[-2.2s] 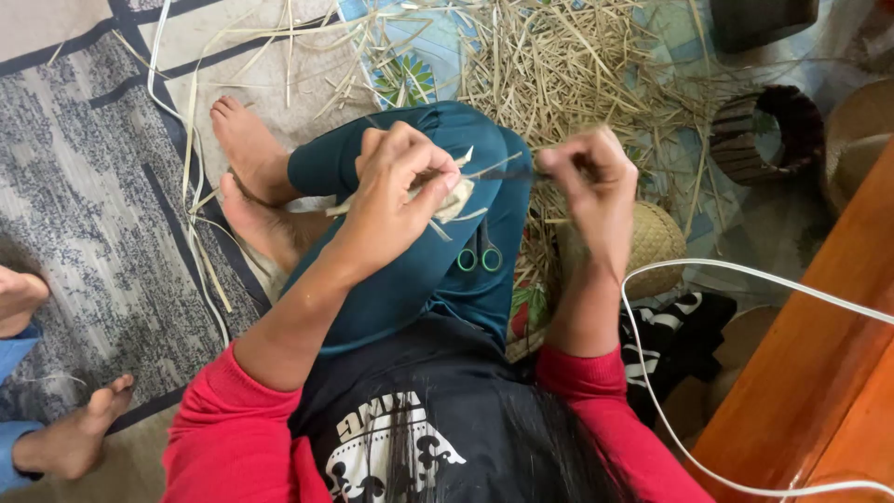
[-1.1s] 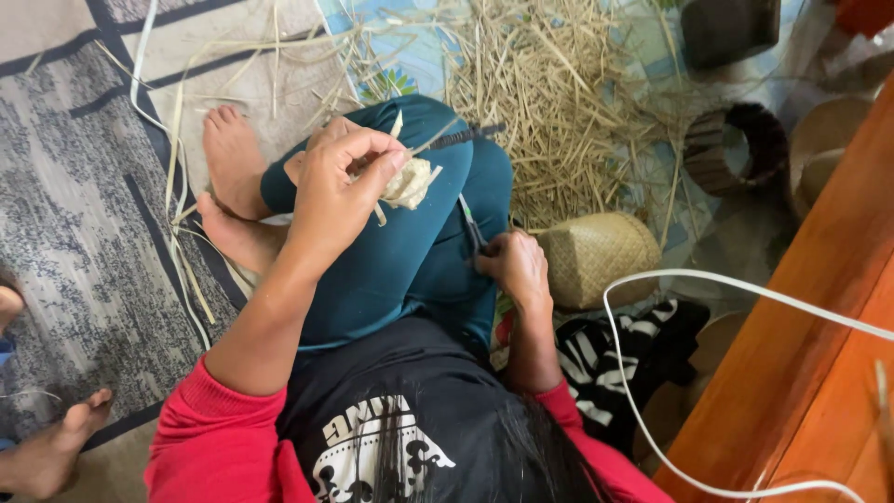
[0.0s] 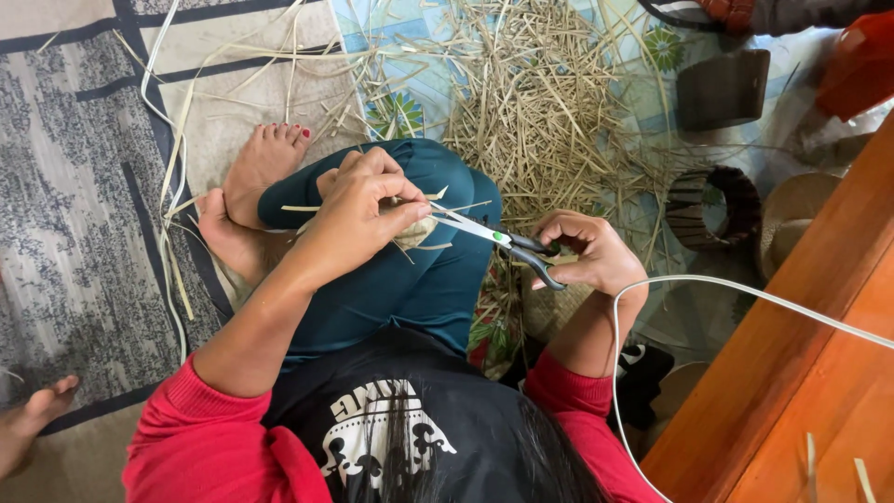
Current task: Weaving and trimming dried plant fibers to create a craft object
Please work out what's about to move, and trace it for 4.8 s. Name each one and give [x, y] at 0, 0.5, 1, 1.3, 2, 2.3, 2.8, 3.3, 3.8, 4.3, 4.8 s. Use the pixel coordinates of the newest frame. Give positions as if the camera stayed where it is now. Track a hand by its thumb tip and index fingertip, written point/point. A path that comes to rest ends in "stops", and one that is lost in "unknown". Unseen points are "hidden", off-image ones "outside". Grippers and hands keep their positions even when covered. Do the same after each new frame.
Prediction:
small woven straw piece: [413, 228] [418, 233] [416, 235] [408, 225] [409, 233] [389, 235] [384, 238] [375, 241] stops
black and green scissors: [508, 242] [498, 239] [506, 233] [562, 201] [436, 276] stops
thin dark weaving tool: hidden hidden hidden [465, 213] [447, 217] [422, 237] [411, 242] [400, 248] [401, 246] [395, 245] [389, 245]
left hand: [424, 212]/[423, 211] [431, 216]/[430, 214] [426, 223]/[426, 219] [413, 204]/[411, 201] [394, 237]/[390, 229] [364, 238]/[362, 235] [367, 236]/[365, 226] [353, 241]/[351, 225] [354, 242]/[354, 236] [358, 243]/[358, 235] [351, 241]/[349, 238]
right hand: [532, 281]/[542, 249] [520, 278]/[532, 248] [525, 268]/[537, 245] [545, 242]/[554, 236] [439, 239]/[449, 214] [423, 245]/[424, 240] [417, 247]/[416, 250] [404, 252]/[406, 258] [407, 253]/[409, 258] [410, 254]/[397, 250] [411, 259]/[390, 252]

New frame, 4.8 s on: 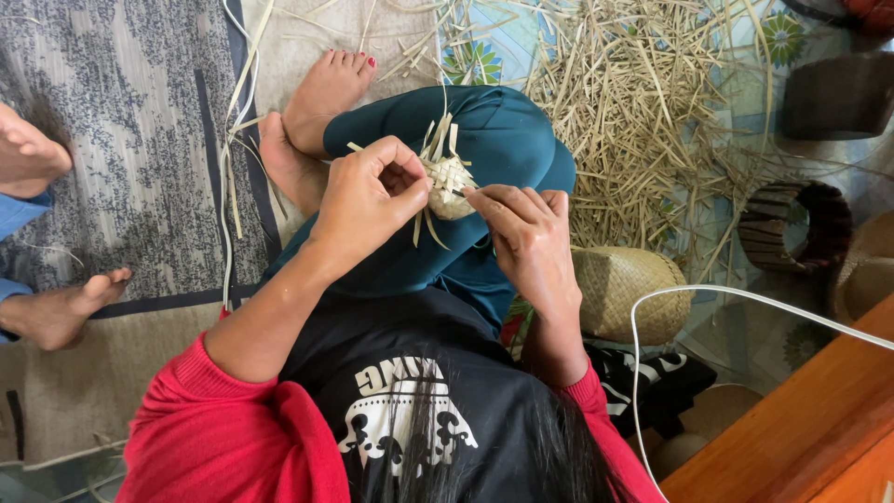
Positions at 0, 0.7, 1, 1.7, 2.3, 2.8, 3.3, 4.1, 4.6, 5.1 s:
small woven straw piece: [448, 187] [451, 188] [448, 186] [457, 191] [458, 194] [457, 195] [457, 196] [466, 213] [475, 192] [462, 192]
thin dark weaving tool: [465, 193] [475, 205] [480, 210] [488, 214] [491, 215] [493, 218] [490, 216] [503, 198] [511, 181] [501, 183]
left hand: [425, 183]/[423, 179] [431, 177]/[442, 179] [426, 179]/[429, 178] [433, 194]/[435, 199] [446, 196]/[438, 192] [443, 188]/[439, 183] [436, 201]/[433, 199] [453, 221]/[450, 211] [465, 202]/[458, 192] [441, 194]/[443, 190]
right hand: [484, 213]/[466, 201] [502, 216]/[465, 184] [447, 225]/[458, 186] [438, 219]/[473, 178] [449, 218]/[474, 198] [452, 213]/[472, 194] [447, 216]/[467, 188] [471, 188]/[482, 201] [474, 169]/[491, 165] [466, 169]/[482, 167]

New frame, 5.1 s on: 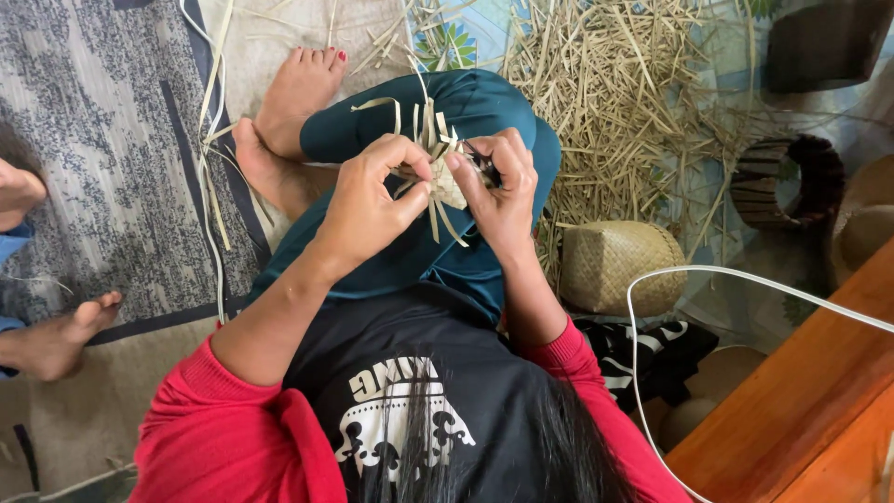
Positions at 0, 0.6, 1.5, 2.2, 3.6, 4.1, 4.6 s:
small woven straw piece: [446, 180] [445, 184] [453, 183] [481, 161] [501, 139] stops
thin dark weaving tool: [485, 166] [482, 169] [490, 171] [530, 176] hidden [542, 180] [551, 169]
left hand: [424, 184]/[425, 180] [432, 187]/[421, 174] [442, 192]/[430, 168] [466, 171]/[461, 139] [480, 172]/[485, 136] [482, 165]/[497, 138] [480, 167]/[500, 144]
right hand: [447, 156]/[464, 152] [443, 159]/[458, 151] [452, 157]/[458, 151] [500, 164]/[499, 154] [519, 160]/[519, 160] [499, 157]/[513, 162] [528, 142]/[528, 145]

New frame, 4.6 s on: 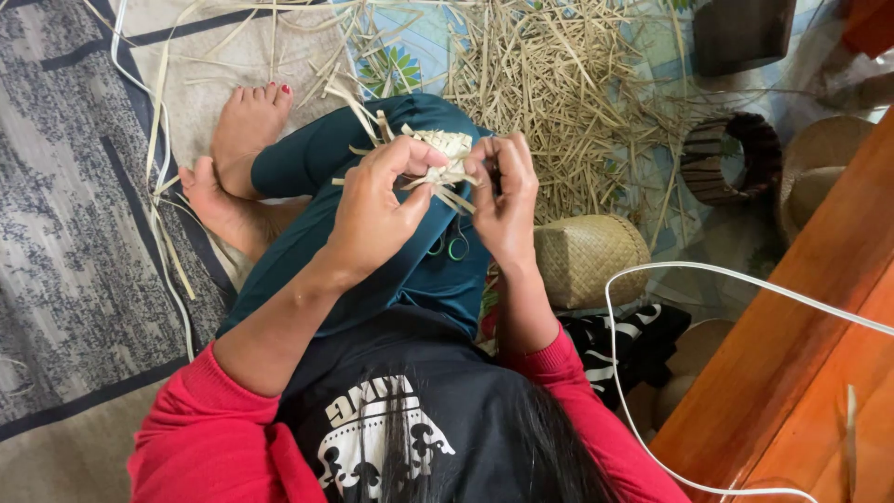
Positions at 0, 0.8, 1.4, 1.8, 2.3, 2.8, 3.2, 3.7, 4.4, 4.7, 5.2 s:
thin dark weaving tool: [494, 179] [487, 179] [484, 187] [482, 187] [479, 185] stops
left hand: [427, 184]/[442, 160] [426, 177]/[436, 155] [421, 177]/[436, 161] [421, 181]/[433, 165] [420, 176]/[429, 167] [415, 172]/[430, 167] [420, 164]/[420, 161] [413, 171]/[411, 172] [416, 166]/[417, 164] [417, 167]/[415, 171] [417, 169]/[410, 173]
right hand: [469, 156]/[470, 158] [449, 166]/[454, 164] [439, 181]/[451, 170] [438, 176]/[450, 166] [432, 178]/[447, 170] [434, 174]/[449, 165] stops

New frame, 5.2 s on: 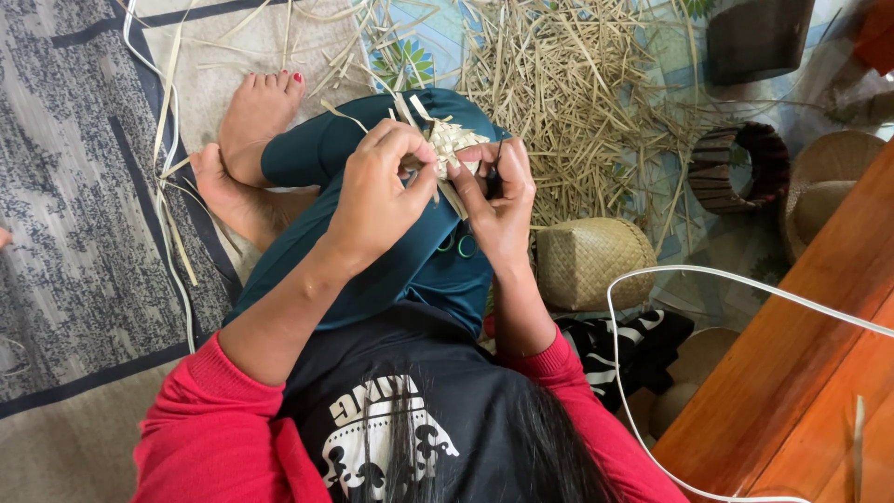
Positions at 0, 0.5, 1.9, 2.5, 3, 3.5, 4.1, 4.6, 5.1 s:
small woven straw piece: [453, 144] [451, 143] [453, 144] [453, 144] [456, 145] [466, 150] [454, 155] [462, 163] [460, 163]
left hand: [435, 161]/[428, 165] [429, 165]/[421, 163] [433, 160]/[422, 160] [443, 156]/[417, 144] [443, 158]/[429, 140] [454, 161]/[447, 152] [453, 178]/[448, 142] [467, 187]/[462, 142] [450, 185]/[458, 156]
right hand: [448, 164]/[463, 155] [449, 161]/[462, 155] [450, 160]/[466, 152] [452, 163]/[464, 154] [462, 162]/[468, 159] [469, 167]/[476, 171] [472, 163]/[479, 161] [468, 170]/[482, 176] [473, 162]/[485, 169]

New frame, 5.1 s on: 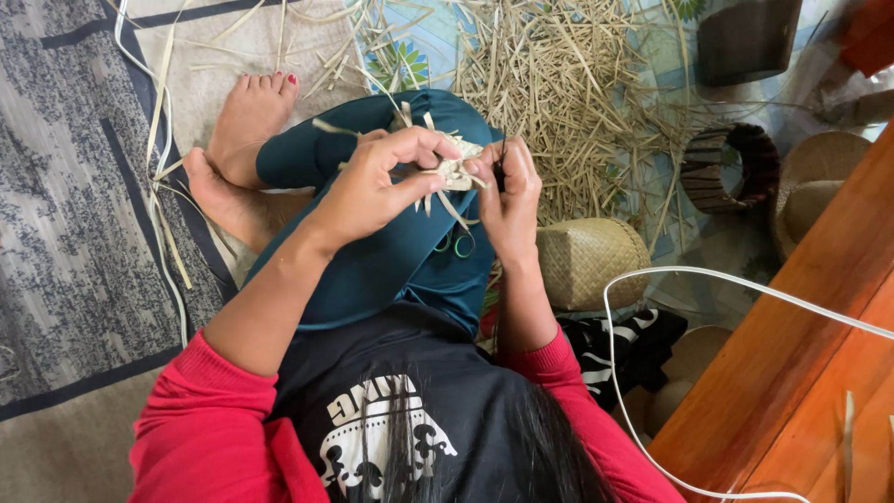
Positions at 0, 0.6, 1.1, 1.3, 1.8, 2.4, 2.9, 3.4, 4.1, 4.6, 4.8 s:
small woven straw piece: [455, 162] [459, 156] [455, 151] [451, 147] [459, 148] [462, 158] [430, 94] [458, 70] [454, 63] [481, 105] [488, 110]
black and green scissors: [455, 231] [455, 231] [455, 231] [455, 231] [455, 231] [455, 231] [461, 209] [493, 172] [551, 147] [548, 157] [550, 158]
thin dark weaving tool: [499, 170] [504, 180] [501, 170] [490, 166] [512, 160] [546, 184] hidden hidden [604, 173] stops
left hand: [446, 184]/[454, 155] [449, 191]/[436, 143] [440, 163]/[430, 131] [424, 158]/[431, 145] [437, 150]/[444, 133] [444, 147]/[448, 139] [397, 96]/[394, 79] [433, 90]/[441, 90] [446, 31]/[451, 30] [486, 86]/[482, 92] [499, 83]/[483, 91]
right hand: [469, 161]/[481, 168] [450, 179]/[465, 173] [451, 164]/[469, 167] [445, 165]/[464, 165] [465, 150]/[478, 150] [506, 170]/[520, 181] [437, 239]/[467, 227] [488, 204]/[502, 193] [536, 226]/[567, 164] [548, 219]/[577, 176] [549, 215]/[576, 175]

